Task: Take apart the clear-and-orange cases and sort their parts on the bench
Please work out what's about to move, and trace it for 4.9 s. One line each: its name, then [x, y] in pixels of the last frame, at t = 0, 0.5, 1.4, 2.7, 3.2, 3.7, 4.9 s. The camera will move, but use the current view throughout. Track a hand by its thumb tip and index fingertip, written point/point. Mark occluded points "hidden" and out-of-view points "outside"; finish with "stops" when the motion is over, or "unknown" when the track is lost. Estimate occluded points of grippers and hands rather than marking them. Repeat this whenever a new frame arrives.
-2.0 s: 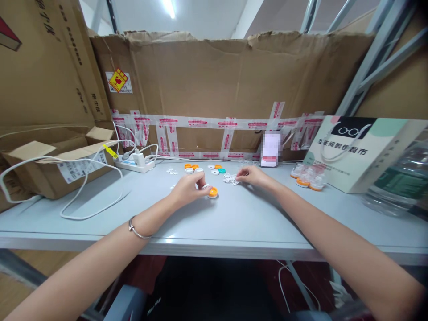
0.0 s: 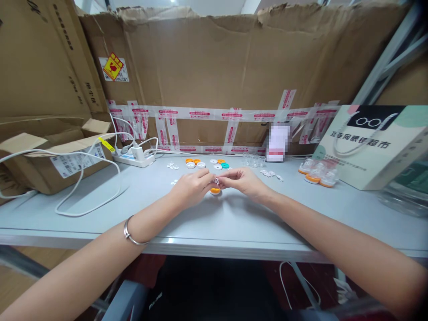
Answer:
left hand: [215, 183]/[214, 183] [215, 184]/[213, 184] [215, 184]/[212, 183] [213, 180]/[215, 183] [214, 179]/[216, 177] stops

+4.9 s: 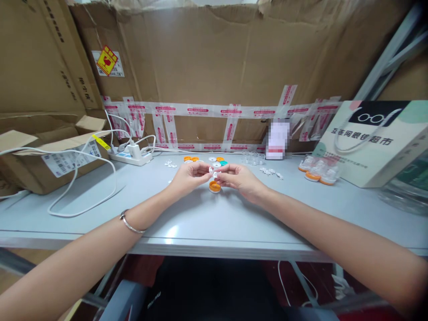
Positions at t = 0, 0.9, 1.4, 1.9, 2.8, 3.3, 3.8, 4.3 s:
orange cap: [215, 187] [215, 187] [215, 187] [215, 187] [217, 177] [216, 176] [218, 177] [218, 184]
white lens holder stem: [215, 175] [265, 169] hidden hidden hidden hidden hidden hidden
left hand: [213, 175]/[215, 172] [211, 175]/[213, 172] [214, 177]/[214, 173] [219, 178]/[224, 176] [217, 179]/[221, 173] [215, 179]/[219, 170] [217, 183]/[221, 169] [220, 192]/[219, 172]
right hand: [216, 175]/[217, 173] [264, 169]/[266, 167] [242, 163]/[244, 165] [219, 178]/[216, 175] [268, 165]/[271, 167] [265, 156]/[267, 161] [236, 175]/[235, 177] [224, 194]/[222, 180]

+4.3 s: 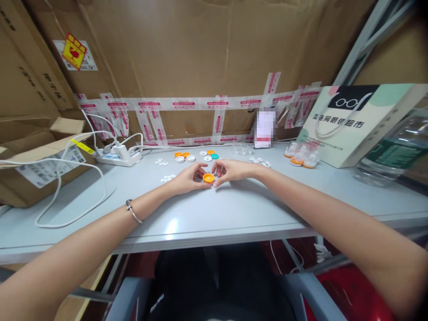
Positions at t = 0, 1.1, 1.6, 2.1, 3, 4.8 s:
orange cap: [209, 178] [209, 174] [226, 151] [219, 151] stops
left hand: [211, 186]/[209, 166] [209, 188]/[211, 169] [207, 188]/[211, 170] [206, 187]/[210, 170] [205, 188]/[210, 168] [179, 176]/[178, 179]
right hand: [215, 187]/[212, 174] [208, 178]/[208, 173] [223, 154]/[224, 148] [219, 156]/[218, 150] [210, 181]/[206, 180] [207, 187]/[206, 181]

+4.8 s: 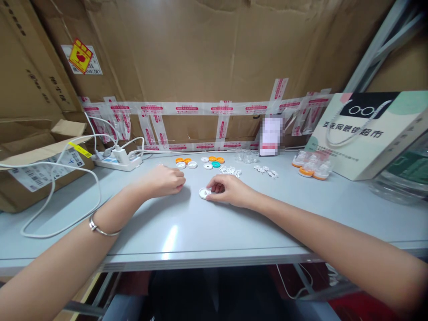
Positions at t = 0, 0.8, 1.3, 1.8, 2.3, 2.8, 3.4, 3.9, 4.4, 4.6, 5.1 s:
left hand: [179, 184]/[177, 187] [209, 201]/[204, 192] [209, 203]/[206, 193] [209, 200]/[208, 188] [198, 179]/[195, 181] [173, 194]/[172, 195] [203, 191]/[202, 191] [203, 195]/[197, 194] [204, 193]/[198, 194] [205, 190]/[201, 192] [144, 173]/[144, 174]
right hand: [208, 199]/[208, 192] [207, 193]/[204, 195] [209, 198]/[210, 196] [207, 189]/[210, 187] [204, 177]/[207, 178] [211, 206]/[206, 189] [204, 200]/[206, 193] stops

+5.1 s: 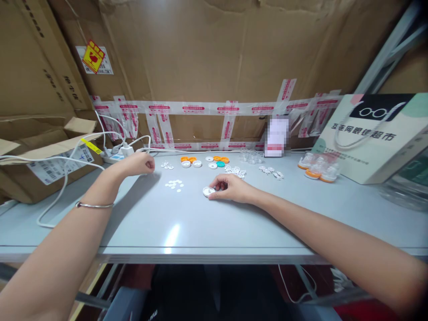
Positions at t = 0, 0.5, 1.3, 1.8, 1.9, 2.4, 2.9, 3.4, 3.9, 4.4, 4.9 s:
orange cap: [225, 160] [225, 160] [225, 160] [225, 160] [225, 160] [225, 160] [221, 159] [188, 170] [189, 167] stops
white round cap liner: [209, 192] [209, 191] [211, 184] [236, 155] [234, 156] [231, 162] hidden hidden hidden [227, 161] [214, 161]
left hand: [150, 170]/[151, 172] [154, 172]/[153, 174] [205, 186]/[209, 184] [208, 196]/[210, 195] [208, 194]/[210, 195] [172, 158]/[171, 160] [162, 166]/[162, 168] [164, 167]/[164, 168] [167, 167]/[166, 165] [168, 163]/[167, 163] [168, 163]/[168, 164]
right hand: [209, 199]/[210, 190] [210, 199]/[210, 191] [209, 191]/[210, 184] [235, 157]/[238, 155] [233, 159]/[236, 157] [232, 165]/[233, 161] [222, 162]/[223, 158] [188, 174]/[188, 169] [196, 159]/[197, 156] [229, 162]/[224, 162] [214, 168]/[213, 161]

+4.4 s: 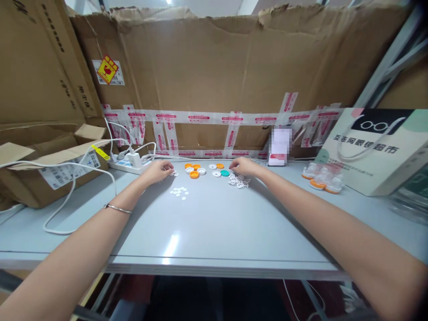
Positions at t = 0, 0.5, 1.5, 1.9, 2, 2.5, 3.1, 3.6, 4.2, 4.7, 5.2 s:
white round cap liner: [232, 170] [220, 169] [224, 167] stops
orange cap with white lens holder: [318, 184] [318, 184] [319, 184] [284, 204] [260, 206] [218, 196] [222, 195] [219, 201] [220, 200] [221, 201] [218, 199]
clear plastic case cup: [322, 176] [322, 176] [323, 177] [285, 195] [261, 197] [220, 188] [224, 191] [221, 193] [257, 163] [255, 166] hidden
left hand: [174, 171]/[173, 171] [174, 170]/[173, 172] [175, 170]/[174, 172] [176, 161]/[175, 163] [181, 161]/[181, 161] [221, 211]/[216, 195] [227, 208]/[220, 199] [225, 212]/[224, 200] [225, 212]/[223, 200] [224, 212]/[223, 200] [224, 213]/[223, 196]
right hand: [234, 171]/[229, 171] [219, 176]/[218, 170] [313, 179]/[317, 176] [278, 199]/[278, 193] [254, 203]/[253, 194] [213, 198]/[218, 188] [215, 197]/[222, 192] [219, 198]/[217, 195] [250, 166]/[253, 160] [253, 169]/[252, 161] [220, 201]/[221, 196]

